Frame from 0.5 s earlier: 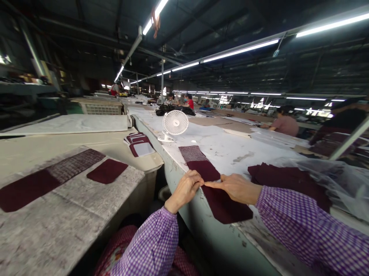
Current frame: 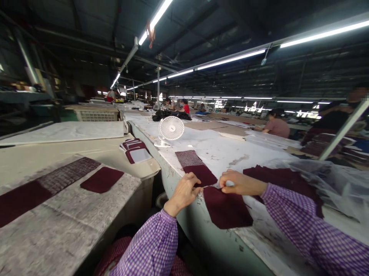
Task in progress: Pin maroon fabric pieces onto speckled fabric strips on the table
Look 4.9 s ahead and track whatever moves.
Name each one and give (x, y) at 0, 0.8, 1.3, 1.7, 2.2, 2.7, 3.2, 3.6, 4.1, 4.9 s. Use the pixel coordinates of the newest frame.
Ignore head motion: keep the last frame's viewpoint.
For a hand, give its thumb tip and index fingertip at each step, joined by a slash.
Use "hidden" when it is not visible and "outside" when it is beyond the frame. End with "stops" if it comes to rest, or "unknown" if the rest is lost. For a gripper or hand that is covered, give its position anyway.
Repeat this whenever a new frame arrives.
speckled and maroon fabric strip: (194, 166) (193, 165) (192, 165) (194, 161) (205, 180) (207, 181) (204, 177) stops
maroon fabric piece: hidden hidden hidden hidden hidden hidden (224, 198) (217, 189) (160, 171) (225, 212)
left hand: (201, 187)/(202, 184) (195, 178)/(197, 180) (193, 180)/(196, 181) (193, 179)/(196, 180) (211, 202)/(212, 199) (226, 214)/(218, 203) (218, 203)/(218, 207) (210, 186)/(209, 194) (159, 165)/(158, 166) (219, 184)/(220, 181)
right hand: (223, 187)/(223, 187) (222, 165)/(221, 166) unknown

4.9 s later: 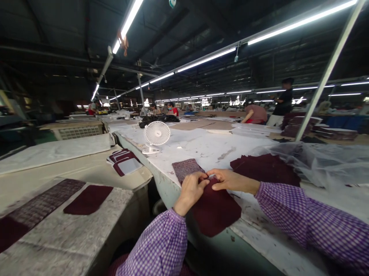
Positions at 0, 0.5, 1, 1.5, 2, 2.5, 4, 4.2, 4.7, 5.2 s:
maroon fabric piece: (215, 207) (218, 206) (219, 206) (219, 206) (216, 205) (216, 208) (215, 202) (215, 202) (209, 189) (199, 194)
left hand: (206, 181)/(208, 177) (208, 183)/(213, 186) (209, 183)/(214, 188) (210, 185)/(214, 187) (195, 189)/(199, 192) (191, 190)/(194, 193) (191, 195)/(193, 193) (190, 194)/(191, 189) (209, 192)/(203, 176) (185, 193)/(193, 182)
right hand: (213, 186)/(206, 177) (217, 179)/(215, 182) (217, 181)/(216, 183) (216, 181)/(212, 184) (219, 185)/(208, 186) (216, 189)/(196, 190) (214, 185)/(210, 180) (214, 177)/(216, 180) (212, 176)/(213, 179) (210, 178)/(206, 188)

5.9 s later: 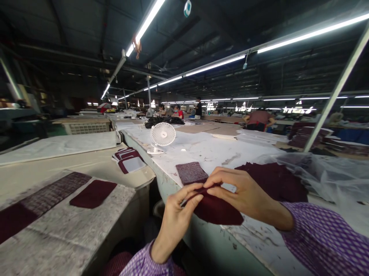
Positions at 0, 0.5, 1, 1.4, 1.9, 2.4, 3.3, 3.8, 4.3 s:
maroon fabric piece: (216, 208) (224, 239) (218, 240) (218, 238) (217, 240) (219, 240) (220, 244) stops
left hand: (197, 195)/(202, 186) (195, 198)/(203, 194) (195, 199)/(203, 198) (196, 199)/(201, 200) (196, 202)/(202, 208) (192, 198)/(197, 200) (196, 204)/(201, 211) (191, 199)/(197, 201) (194, 203)/(201, 205)
right hand: (210, 188)/(206, 191) (208, 197)/(212, 204) (208, 197)/(213, 209) (208, 197)/(209, 208) (208, 200)/(211, 212) (206, 202)/(213, 212) (209, 203)/(213, 214) (207, 201)/(215, 210) (206, 201)/(209, 212)

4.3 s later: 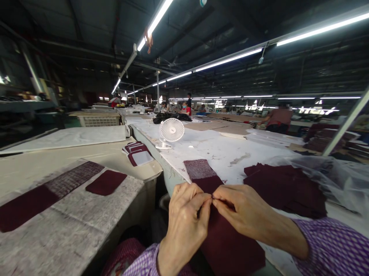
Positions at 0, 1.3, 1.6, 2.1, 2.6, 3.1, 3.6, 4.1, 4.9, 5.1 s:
maroon fabric piece: (230, 241) (235, 244) (234, 244) (232, 245) (232, 245) (230, 244) (226, 237) (223, 244) (218, 241) (223, 242)
left hand: (206, 198)/(212, 201) (206, 200)/(213, 200) (205, 198)/(211, 202) (206, 201)/(213, 207) (206, 202)/(211, 211) (199, 197)/(204, 206) (202, 199)/(207, 198) (206, 199)/(203, 201) (205, 197)/(204, 201) (204, 202)/(210, 204)
right hand: (218, 198)/(220, 209) (219, 202)/(227, 212) (218, 202)/(227, 213) (218, 202)/(224, 216) (220, 204)/(226, 215) (218, 203)/(222, 215) (213, 194)/(217, 202) (210, 202)/(212, 208) (212, 201)/(216, 209) (212, 202)/(216, 208)

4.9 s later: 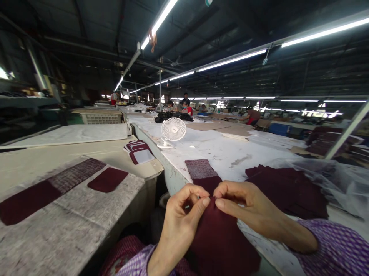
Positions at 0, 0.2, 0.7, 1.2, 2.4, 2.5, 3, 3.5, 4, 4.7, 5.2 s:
maroon fabric piece: (220, 240) (225, 241) (225, 240) (225, 244) (221, 236) (220, 236) (224, 239) (217, 238) (226, 240) (223, 228) (216, 217)
left hand: (207, 197)/(206, 201) (207, 201)/(213, 204) (204, 203)/(212, 204) (203, 204)/(208, 213) (205, 197)/(210, 199) (205, 196)/(209, 200) (203, 197)/(206, 205) (200, 194)/(203, 193) (206, 200)/(213, 211) (209, 205)/(218, 214) (213, 208)/(217, 204)
right hand: (215, 201)/(219, 208) (215, 202)/(218, 208) (215, 201)/(217, 212) (216, 203)/(216, 213) (212, 196)/(212, 203) (211, 197)/(213, 204) (212, 197)/(213, 204) (217, 198)/(219, 204) (216, 202)/(215, 206) stops

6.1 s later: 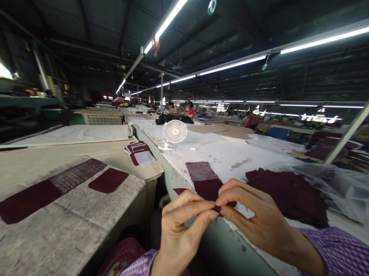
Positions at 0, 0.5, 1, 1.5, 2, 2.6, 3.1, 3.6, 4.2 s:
maroon fabric piece: (210, 208) (213, 210) (192, 202) (194, 202) (193, 204) (193, 202) (193, 201) (225, 231) (227, 239)
left hand: (213, 212)/(218, 207) (211, 214)/(218, 214) (208, 215)/(215, 210) (207, 213)/(215, 210) (210, 219)/(221, 215) (210, 217)/(221, 211) (212, 215)/(220, 211) (211, 208)/(214, 217) (211, 210)/(214, 219)
right hand: (222, 203)/(220, 209) (219, 209)/(220, 214) (223, 212)/(217, 209) (223, 209)/(216, 207) (233, 211)/(222, 212) (228, 212)/(221, 210) (227, 207)/(225, 213) (220, 204)/(222, 212) (218, 207)/(222, 215)

